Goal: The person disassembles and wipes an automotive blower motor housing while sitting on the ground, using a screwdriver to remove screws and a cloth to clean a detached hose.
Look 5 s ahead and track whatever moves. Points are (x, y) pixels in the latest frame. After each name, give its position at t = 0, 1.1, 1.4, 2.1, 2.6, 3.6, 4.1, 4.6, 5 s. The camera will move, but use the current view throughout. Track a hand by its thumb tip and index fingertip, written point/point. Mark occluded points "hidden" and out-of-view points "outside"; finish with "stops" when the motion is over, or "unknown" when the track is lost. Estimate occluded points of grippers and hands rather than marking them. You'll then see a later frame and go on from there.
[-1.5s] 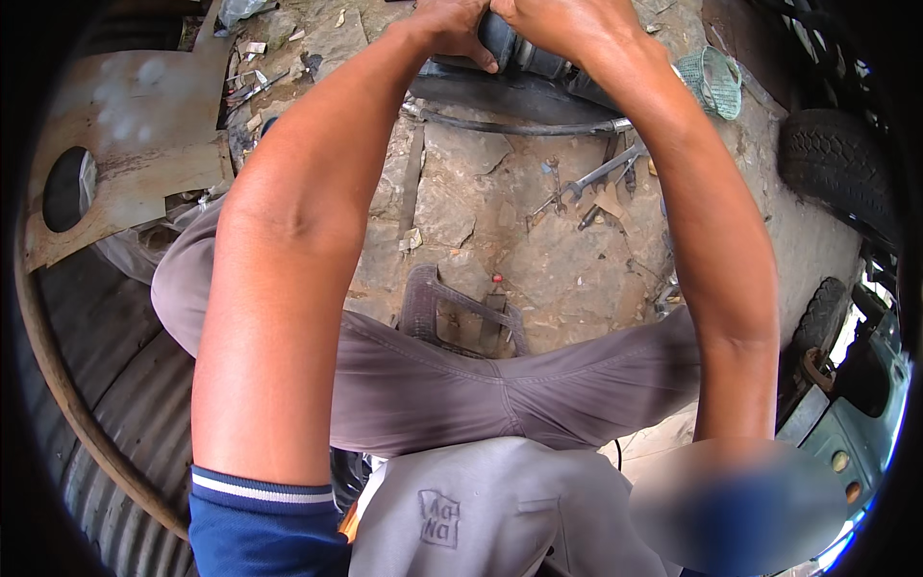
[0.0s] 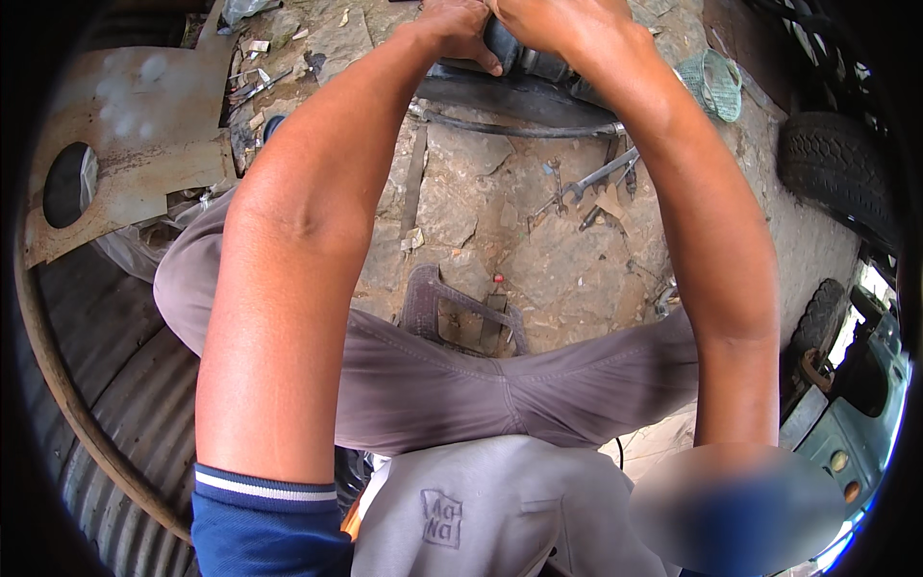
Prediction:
black blower motor housing: (531, 66) (545, 71) (547, 73) (533, 80) (523, 88) (533, 66) (548, 63) stops
yellow and black screwdriver: hidden hidden hidden hidden hidden (579, 36) (615, 62) (624, 58) (622, 77)
left hand: (489, 73)/(517, 18) (485, 75)/(506, 11) (487, 80)/(502, 8) (490, 81)/(508, 6) (489, 85)/(504, 14) (489, 85)/(504, 7) stops
right hand: (518, 14)/(528, 11) (519, 22)/(522, 1) (516, 21)/outside (516, 20)/outside (520, 43)/outside (569, 49)/(587, 28) (611, 62)/(631, 69) (615, 52)/(635, 64) (610, 72)/(632, 82)

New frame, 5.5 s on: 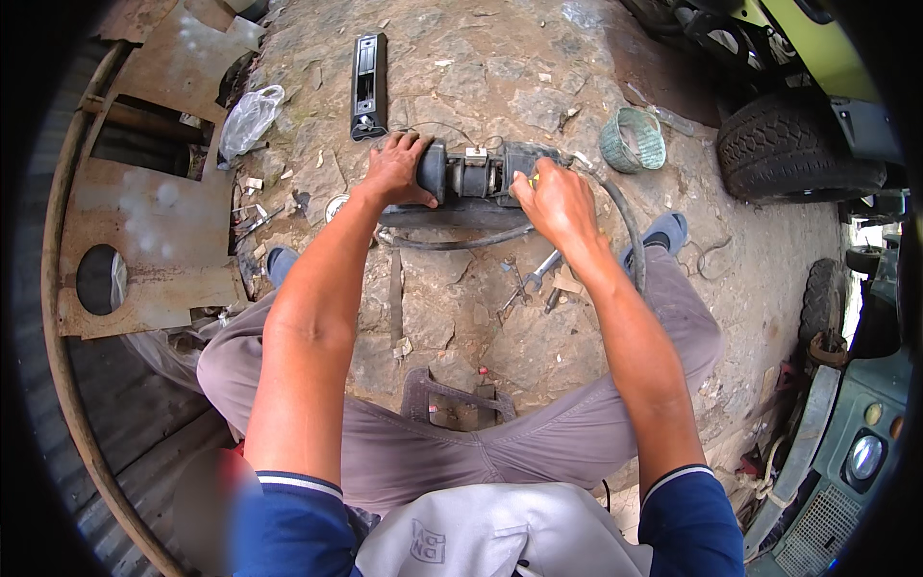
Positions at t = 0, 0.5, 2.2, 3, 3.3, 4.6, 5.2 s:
black blower motor housing: (475, 183) (473, 182) (477, 188) (474, 202) (474, 202) (471, 195) (472, 194)
yellow and black screwdriver: (532, 180) (532, 187) (510, 199) hidden hidden (533, 251) (523, 259)
left hand: (427, 208)/(430, 136) (429, 207)/(431, 137) (437, 208)/(436, 140) (352, 228)/(331, 174) (159, 402)/(142, 380) (379, 194)/(379, 199) (380, 188)/(380, 202)
right hand: (519, 177)/(541, 181) (523, 197)/(532, 178) (528, 211)/(528, 210) (525, 241)/(521, 234) (519, 238)/(516, 229) (536, 268)/(547, 249) (528, 284)/(540, 264)

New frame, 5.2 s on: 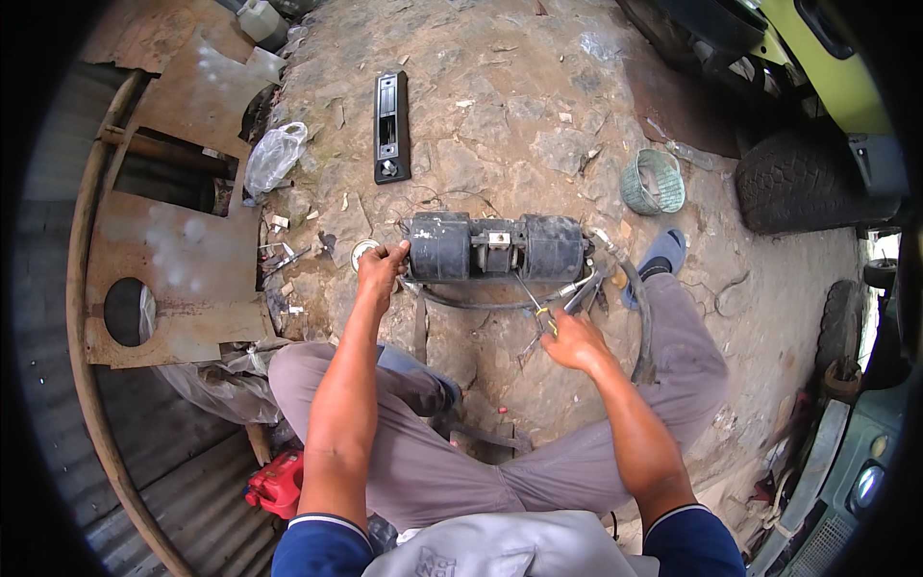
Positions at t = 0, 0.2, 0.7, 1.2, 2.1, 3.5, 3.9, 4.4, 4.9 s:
yellow and black screwdriver: (542, 313) (544, 311) (541, 310) (541, 308) (543, 308) (539, 316) (544, 313) (590, 322) (579, 314)
left hand: (405, 242)/(405, 255) (405, 240)/(406, 255) (407, 240)/(405, 249) (404, 237)/(407, 250) (404, 242)/(399, 252) (340, 247)/(338, 251) (499, 256)/(494, 211) (483, 259)/(489, 206) (482, 256)/(488, 201)
right hand: (547, 338)/(559, 317) (546, 335)/(557, 317) (544, 330)/(556, 316) (542, 329)/(554, 317) (545, 327)/(559, 318) (545, 337)/(555, 321) (547, 330)/(554, 322) (590, 336)/(583, 344) (580, 329)/(573, 332)

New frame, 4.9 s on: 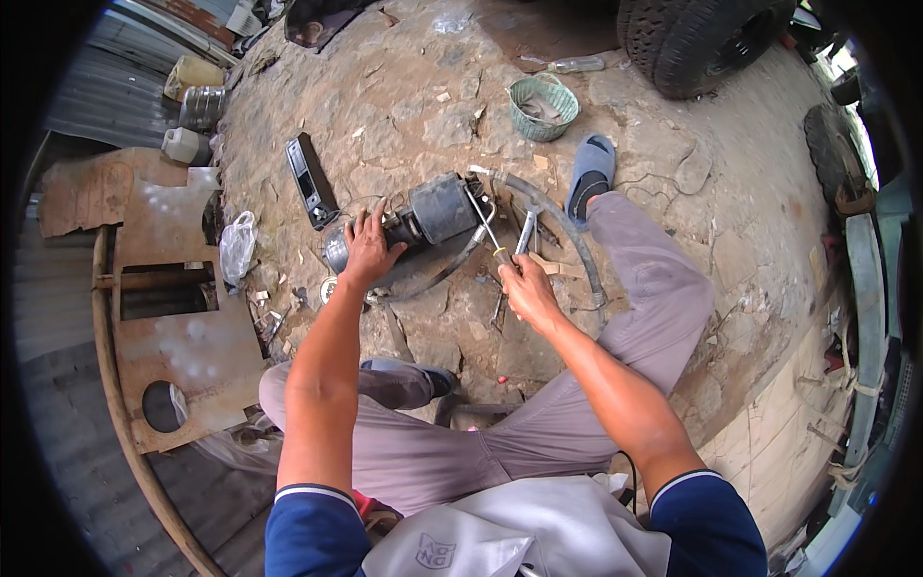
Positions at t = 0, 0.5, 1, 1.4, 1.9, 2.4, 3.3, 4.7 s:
yellow and black screwdriver: (500, 254) (500, 250) (499, 251) (501, 254) (498, 263) (502, 265) (508, 257) (496, 195)
right hand: (504, 267)/(507, 274) (502, 264)/(506, 275) (501, 261)/(498, 267) (500, 262)/(507, 267) (492, 264)/(497, 274) (498, 254)/(501, 271) (493, 255)/(507, 265) (476, 189)/(482, 200)

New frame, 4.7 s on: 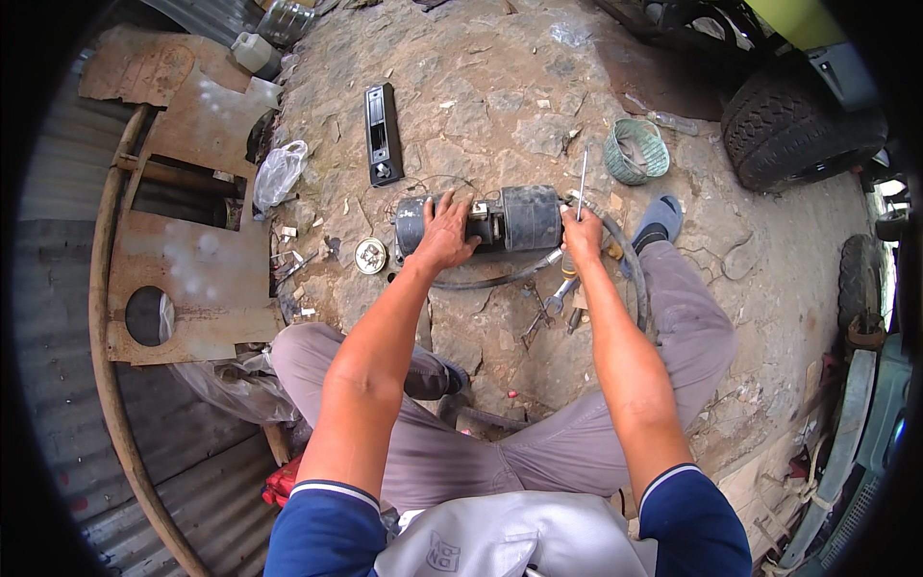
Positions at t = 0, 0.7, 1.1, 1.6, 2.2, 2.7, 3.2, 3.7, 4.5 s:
left hand: (476, 241)/(468, 195) (477, 241)/(470, 193) (469, 237)/(468, 190) (465, 225)/(467, 205) stops

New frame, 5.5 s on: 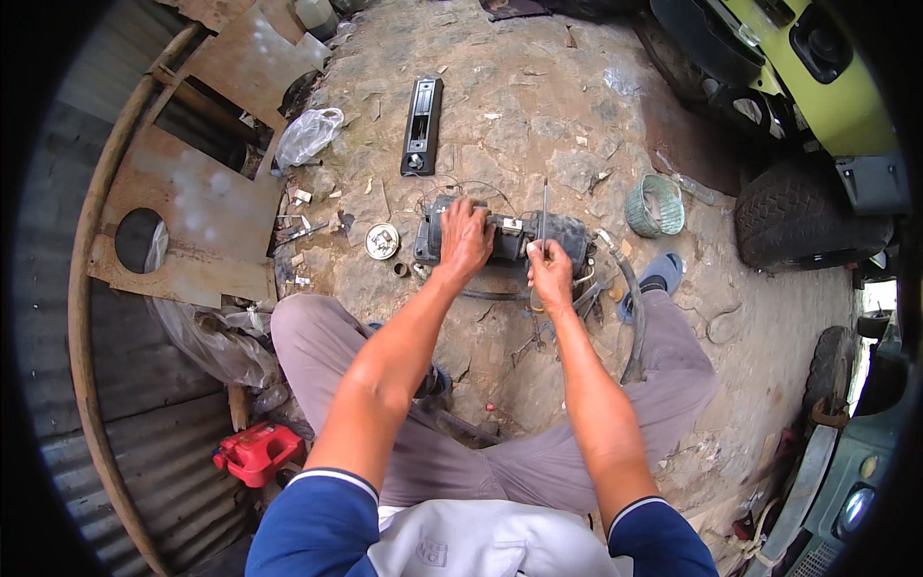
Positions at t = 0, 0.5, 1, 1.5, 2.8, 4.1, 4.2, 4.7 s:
black blower motor housing: (505, 239) (503, 244) (503, 244) (503, 244) (492, 241) (489, 287) stops
yellow and black screwdriver: (542, 250) (505, 282) (495, 336) (495, 335) (498, 353) (498, 353) (498, 353) hidden
left hand: (491, 228)/(487, 213) (458, 269)/(459, 272) (385, 255)/(377, 258) (375, 247)/(369, 251) (436, 256)/(435, 260) (479, 319)/(493, 323) (479, 321)/(494, 324) (478, 329)/(493, 330)
right hand: (529, 246)/(530, 251) (491, 280)/(496, 281) (495, 352)/(497, 347) (504, 358)/(505, 349) (540, 254)/(562, 222) (528, 323)/(536, 303) (509, 324)/(516, 311) (517, 335)/(522, 330)

